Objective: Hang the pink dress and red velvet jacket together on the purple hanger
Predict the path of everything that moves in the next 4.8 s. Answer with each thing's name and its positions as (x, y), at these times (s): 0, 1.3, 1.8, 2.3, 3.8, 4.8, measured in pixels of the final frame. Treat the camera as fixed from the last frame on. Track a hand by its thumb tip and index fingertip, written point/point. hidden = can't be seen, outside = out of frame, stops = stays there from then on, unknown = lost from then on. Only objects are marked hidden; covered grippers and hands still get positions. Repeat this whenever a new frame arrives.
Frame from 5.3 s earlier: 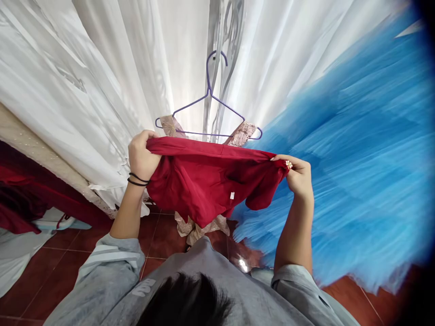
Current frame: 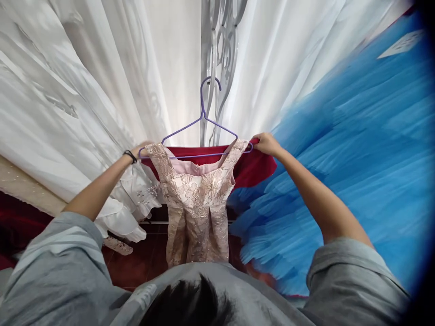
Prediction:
red velvet jacket: (204, 156) (205, 152) (207, 149) (207, 159) (203, 173) (206, 173)
right hand: (250, 144)/(251, 144) (252, 145)/(254, 147) (282, 129)/(279, 126) (212, 182)/(212, 170) (216, 153)/(206, 150) (190, 165)/(189, 165)

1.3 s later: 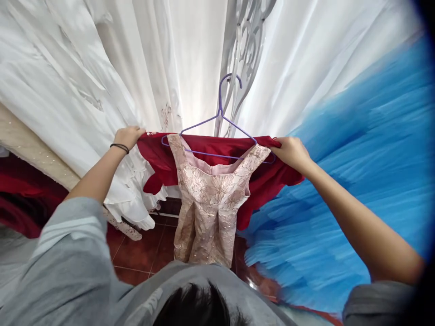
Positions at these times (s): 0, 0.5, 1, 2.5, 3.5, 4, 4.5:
red velvet jacket: (217, 149) (220, 147) (219, 157) (214, 170) (217, 171) (217, 166) (215, 167)
left hand: (139, 131)/(143, 133) (147, 122)/(150, 124) (210, 185)/(216, 176) (199, 139)/(199, 117) (197, 152)/(199, 126) (185, 151)/(180, 132) (169, 184)/(168, 182)
right hand: (269, 146)/(271, 148) (304, 131)/(302, 127) (223, 180)/(223, 168) (230, 151)/(219, 148) (202, 162)/(201, 162) (206, 173)/(199, 157) (258, 189)/(261, 183)

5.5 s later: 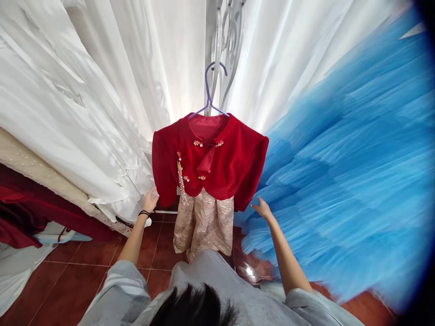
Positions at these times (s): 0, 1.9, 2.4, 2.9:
red velvet jacket: (208, 158) hidden hidden (151, 164)
pink brocade dress: (205, 222) (205, 222) (202, 205) (204, 195)
purple hanger: (209, 105) (209, 105) (210, 114) (210, 112)

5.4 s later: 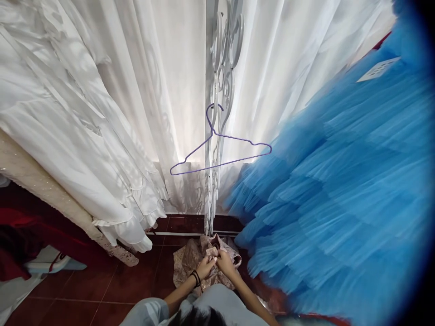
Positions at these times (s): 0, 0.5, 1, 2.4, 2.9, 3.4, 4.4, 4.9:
pink brocade dress: (204, 260) (207, 261) (211, 262) (208, 210) (220, 204) (214, 210) (208, 206) (208, 206)

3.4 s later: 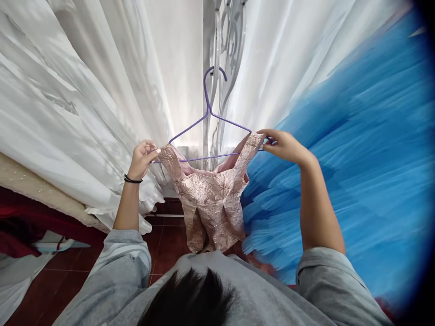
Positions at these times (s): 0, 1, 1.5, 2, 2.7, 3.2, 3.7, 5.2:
pink brocade dress: (212, 199) (206, 194) (206, 197) (203, 196) (205, 192) stops
left hand: (163, 150)/(156, 148) (165, 165)/(159, 161) (169, 158)/(165, 162) (166, 139)/(163, 139) (186, 186)/(174, 177) unknown
right hand: (258, 146)/(254, 137) (244, 169)/(248, 161) (240, 167)/(240, 170) (241, 151)/(245, 158) (230, 202)/(237, 199) unknown

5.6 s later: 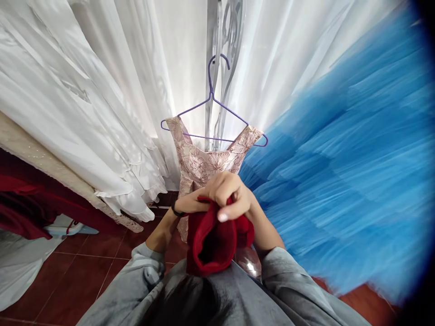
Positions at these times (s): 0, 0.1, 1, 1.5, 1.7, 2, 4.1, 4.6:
red velvet jacket: (216, 237) (211, 220) (202, 183) (190, 184) (185, 188) (198, 187) hidden (192, 160)
left hand: (221, 206)/(212, 206) (216, 190)/(210, 198) (201, 156)/(201, 145) (185, 161)/(188, 148) (171, 159)/(173, 145) (143, 150)/(142, 136) unknown
right hand: (206, 214)/(221, 201) (208, 171)/(219, 181) (219, 151)/(215, 160) (207, 201)/(216, 188) (217, 203)/(221, 189) (262, 178)/(251, 174) unknown

